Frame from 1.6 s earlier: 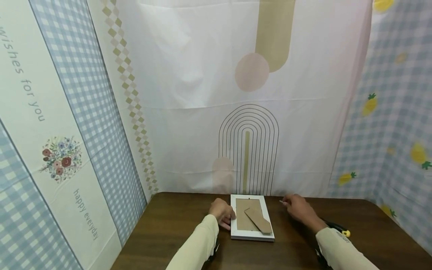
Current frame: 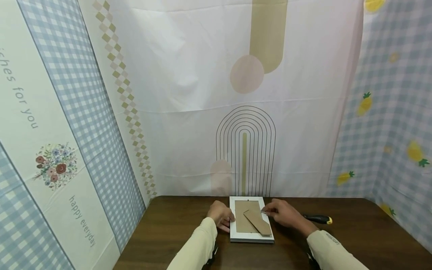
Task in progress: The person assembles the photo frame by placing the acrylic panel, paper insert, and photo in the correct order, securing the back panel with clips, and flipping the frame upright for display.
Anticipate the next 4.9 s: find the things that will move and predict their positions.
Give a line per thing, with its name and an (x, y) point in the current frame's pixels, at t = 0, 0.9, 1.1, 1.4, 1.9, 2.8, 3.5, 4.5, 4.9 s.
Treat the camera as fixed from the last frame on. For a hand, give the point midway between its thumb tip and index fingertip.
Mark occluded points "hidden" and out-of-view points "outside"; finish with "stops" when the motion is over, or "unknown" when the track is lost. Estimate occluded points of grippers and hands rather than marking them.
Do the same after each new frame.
black and yellow screwdriver: (307, 218) (307, 218) (306, 218) (306, 217) (304, 213) (297, 200) (285, 194) (280, 196) (278, 198)

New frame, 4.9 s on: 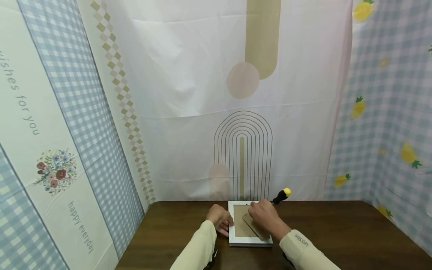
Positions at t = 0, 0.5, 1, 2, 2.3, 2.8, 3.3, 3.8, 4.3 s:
black and yellow screwdriver: (276, 201) (274, 202) (271, 203) (293, 212) (296, 214) (295, 213) (289, 212) (285, 214) (284, 213)
right hand: (258, 214) (257, 213) (255, 213) (263, 219) (263, 218) (257, 208) (254, 206) (252, 205) (250, 205)

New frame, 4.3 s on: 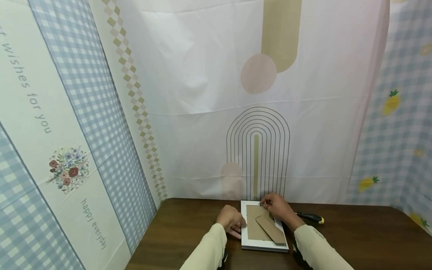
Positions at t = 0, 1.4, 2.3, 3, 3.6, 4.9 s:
black and yellow screwdriver: (300, 215) (299, 211) (298, 207) (301, 207) (295, 208) (287, 210)
right hand: (263, 205) (265, 206) (265, 209) (263, 206) (258, 211) (250, 215)

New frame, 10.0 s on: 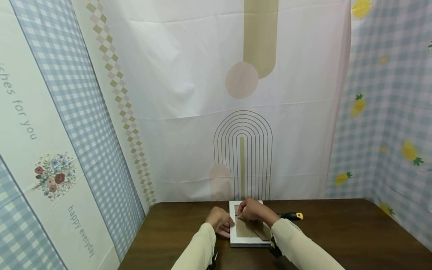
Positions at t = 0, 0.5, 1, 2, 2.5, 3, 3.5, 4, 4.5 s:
black and yellow screwdriver: (281, 216) (284, 218) (287, 222) (295, 228) (300, 231) stops
right hand: (242, 217) (245, 220) (247, 226) (252, 232) (254, 233) stops

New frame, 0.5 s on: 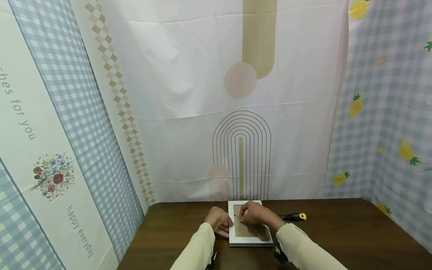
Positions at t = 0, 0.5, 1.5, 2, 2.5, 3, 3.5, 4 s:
black and yellow screwdriver: (283, 218) (285, 221) (293, 227) (298, 231) stops
right hand: (244, 220) (246, 225) (251, 232) (252, 233) stops

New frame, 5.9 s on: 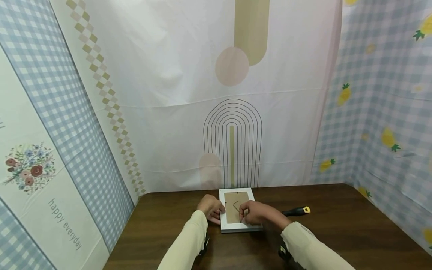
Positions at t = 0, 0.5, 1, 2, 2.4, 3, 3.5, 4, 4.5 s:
black and yellow screwdriver: (286, 214) (285, 210) (287, 209) (294, 213) (307, 215) hidden hidden hidden hidden
right hand: (246, 221) (247, 221) (246, 221) (246, 212) (257, 201) (269, 194) (274, 194) (278, 195) (279, 194)

